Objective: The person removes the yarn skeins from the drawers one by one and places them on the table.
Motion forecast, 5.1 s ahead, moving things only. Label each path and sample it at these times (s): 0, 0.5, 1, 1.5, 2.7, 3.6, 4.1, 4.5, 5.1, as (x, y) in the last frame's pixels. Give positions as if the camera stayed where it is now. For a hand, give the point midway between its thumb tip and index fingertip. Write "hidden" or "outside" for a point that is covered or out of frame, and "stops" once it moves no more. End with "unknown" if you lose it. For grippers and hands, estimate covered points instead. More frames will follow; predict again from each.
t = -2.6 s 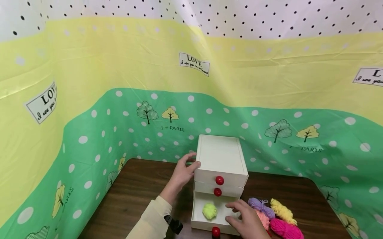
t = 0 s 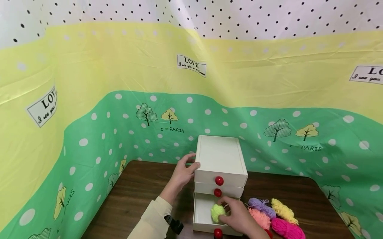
lime green yarn skein: (218, 213) (226, 210) (242, 212) (260, 216) hidden (278, 237) stops
right hand: (224, 214) (231, 211) (247, 211) (266, 216) unknown

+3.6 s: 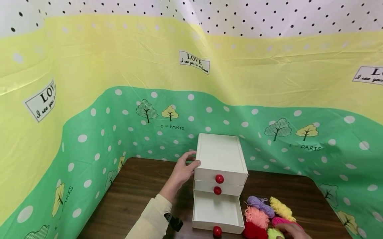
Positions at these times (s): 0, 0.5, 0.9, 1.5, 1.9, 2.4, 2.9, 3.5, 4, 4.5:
white drawer with red knob: (218, 215) (218, 215) (218, 215) (218, 215) (218, 215) (218, 215) (218, 214) (217, 209) (217, 203) hidden
right hand: (282, 234) (273, 225) (263, 224) (246, 231) (237, 236) (225, 238) (224, 235) (221, 226) (220, 214) unknown

